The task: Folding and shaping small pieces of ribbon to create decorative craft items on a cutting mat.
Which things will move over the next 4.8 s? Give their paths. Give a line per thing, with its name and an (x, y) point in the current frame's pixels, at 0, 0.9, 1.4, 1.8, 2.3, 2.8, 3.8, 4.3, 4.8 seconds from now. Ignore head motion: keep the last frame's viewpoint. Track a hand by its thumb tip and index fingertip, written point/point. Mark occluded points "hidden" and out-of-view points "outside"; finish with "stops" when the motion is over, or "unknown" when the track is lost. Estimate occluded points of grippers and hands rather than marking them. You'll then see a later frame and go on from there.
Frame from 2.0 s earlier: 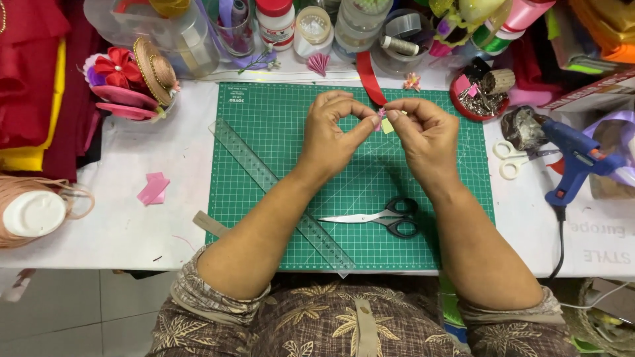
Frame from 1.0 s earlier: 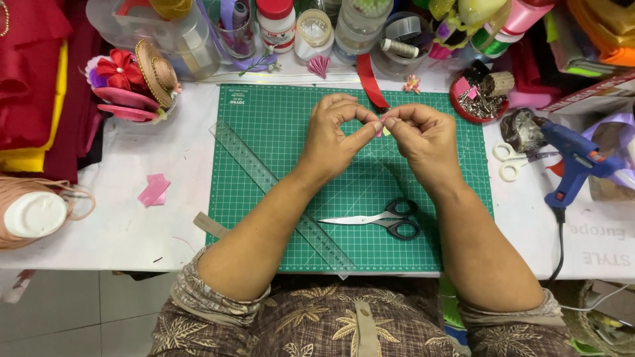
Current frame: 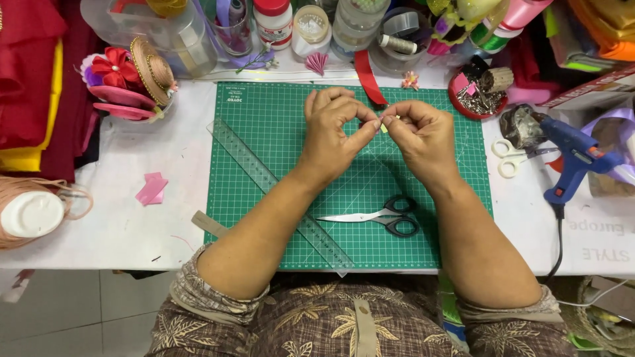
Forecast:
small folded pink ribbon piece: (381, 121) (382, 120) (381, 123) (381, 124) (381, 124) (382, 122) (373, 106) stops
left hand: (376, 124)/(373, 125) (378, 125)/(374, 127) (379, 125)/(375, 126) (380, 126)/(375, 127) (379, 123)/(373, 129) (379, 123)/(373, 128) (367, 112)/(362, 116) stops

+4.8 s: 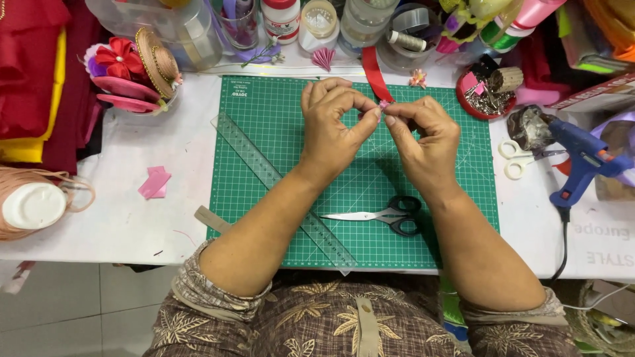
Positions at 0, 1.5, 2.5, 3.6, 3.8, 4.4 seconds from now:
small folded pink ribbon piece: (383, 104) (359, 95) (382, 102) stops
left hand: (379, 112)/(374, 115) (358, 97)/(349, 100) (377, 108)/(373, 114) (377, 108)/(373, 114) (377, 108)/(373, 114) (376, 103)/(374, 109)
right hand: (389, 114)/(385, 109) (391, 188)/(389, 191) (386, 116)/(383, 108) stops

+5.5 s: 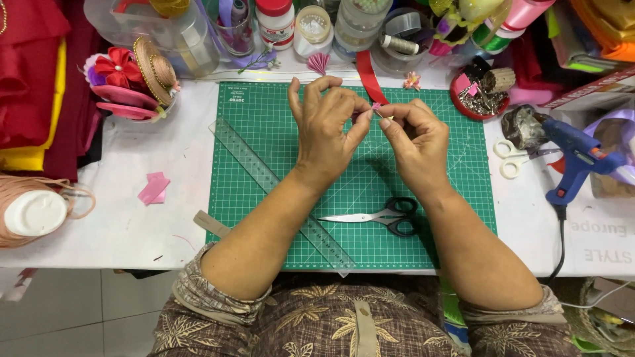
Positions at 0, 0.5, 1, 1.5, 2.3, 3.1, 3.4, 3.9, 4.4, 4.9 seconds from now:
small folded pink ribbon piece: (376, 106) (377, 109) (378, 110) (379, 110) (381, 111) (382, 115) (383, 115) (388, 120) (388, 135) (403, 157)
sewing needle with thread: (384, 116) (383, 117) hidden hidden hidden hidden hidden hidden hidden (418, 90)
left hand: (371, 110)/(366, 116) (371, 109)/(368, 114) (371, 108)/(370, 112) (373, 110)/(371, 114) (377, 115)/(373, 117) (376, 119)/(374, 120) (377, 119)/(375, 120) (384, 125)/(380, 126) (387, 136)/(383, 137) (400, 160)/(395, 161)
right hand: (383, 119)/(378, 110) (382, 120)/(379, 109) (380, 122)/(378, 110) (381, 123)/(381, 111) (382, 116)/(383, 101) (384, 121)/(382, 107) (381, 121)/(381, 108) (393, 109)/(384, 113) (386, 123)/(383, 127) (425, 89)/(426, 91)

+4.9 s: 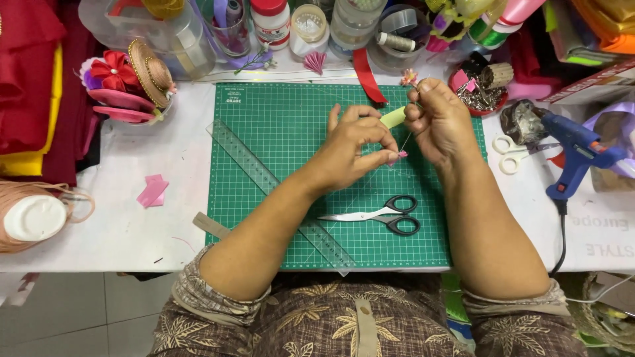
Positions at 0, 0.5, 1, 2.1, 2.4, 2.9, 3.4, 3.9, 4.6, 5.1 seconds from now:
small folded pink ribbon piece: (401, 155) (399, 167) (394, 147) (368, 105) (370, 105) (370, 106) (374, 109) (379, 113) (365, 103) (379, 124)
sewing needle with thread: (415, 86) (423, 80) (429, 80) (376, 116) (377, 116) hidden hidden hidden (365, 126) hidden
left hand: (398, 158)/(393, 158) (399, 168)/(392, 171) (392, 152)/(384, 154) (362, 112)/(358, 114) (365, 112)/(361, 116) (367, 114)/(363, 117) (370, 116)/(365, 121) (375, 119)/(368, 124) (363, 106)/(356, 113) (377, 124)/(372, 125)
right hand: (422, 86)/(423, 88) (427, 78)/(426, 73) (434, 74)/(432, 72) (372, 119)/(369, 110) (375, 119)/(370, 111) (376, 120)/(370, 112) (375, 119)/(373, 112) (382, 112)/(383, 90) (370, 128)/(369, 124) (382, 121)/(382, 117)

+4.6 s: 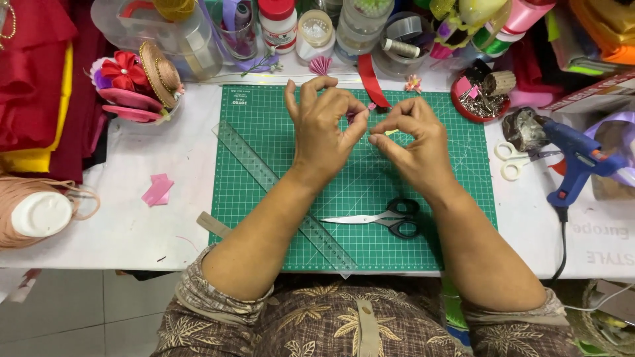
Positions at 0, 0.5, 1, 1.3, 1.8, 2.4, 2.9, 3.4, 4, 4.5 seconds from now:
small folded pink ribbon piece: (370, 107) (383, 128) (390, 152) (386, 154) (380, 133) (376, 110) (379, 112) (377, 112) (377, 113) (381, 116)
left hand: (368, 111)/(361, 117) (382, 129)/(376, 129) (385, 148)/(383, 150) (379, 147)/(378, 150) (375, 135)/(372, 137) (370, 117)/(368, 120) (375, 120)/(371, 124) (374, 119)/(369, 125) (374, 119)/(369, 126) (378, 123)/(374, 128)
right hand: (375, 132)/(374, 128) (387, 125)/(387, 122) (427, 98)/(422, 106) (455, 115)/(448, 120) (424, 107)/(425, 106) (383, 122)/(377, 116) (386, 123)/(380, 119) (387, 124)/(380, 119) (389, 124)/(380, 119) (383, 127)/(386, 120)

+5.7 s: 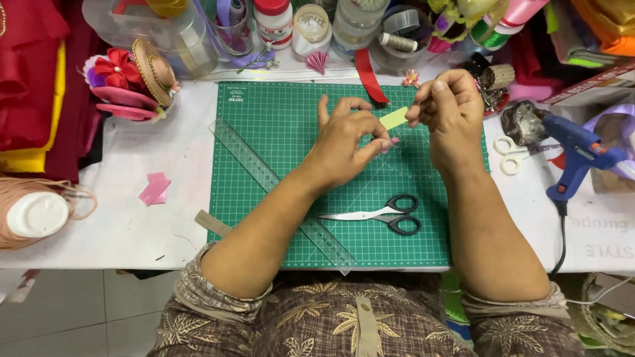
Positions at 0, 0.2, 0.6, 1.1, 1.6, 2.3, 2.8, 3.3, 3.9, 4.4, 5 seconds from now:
small folded pink ribbon piece: (392, 143) (386, 135) (386, 139) (381, 132) (373, 116) (371, 109) (375, 114) (371, 119) (355, 113) (352, 114) (347, 123)
sewing needle with thread: (418, 87) (420, 89) (429, 85) (465, 78) (398, 108) (380, 120) (375, 122) (386, 120) (401, 119) hidden hidden
left hand: (388, 144)/(385, 148) (383, 137)/(379, 141) (383, 141)/(379, 144) (382, 136)/(372, 142) (370, 124)/(362, 128) (366, 112)/(355, 116) (369, 114)/(361, 120) (368, 116)/(362, 122) (347, 111)/(347, 116) (347, 117)/(340, 121) (342, 126)/(344, 123)
right hand: (437, 81)/(435, 84) (438, 82)/(437, 85) (441, 86)/(443, 76) (475, 77)/(484, 76) (409, 101)/(405, 103) (384, 120)/(386, 101) (378, 125)/(382, 100) (379, 114)/(373, 109) (412, 119)/(406, 119) (435, 88)/(436, 80) (411, 219)/(406, 203)

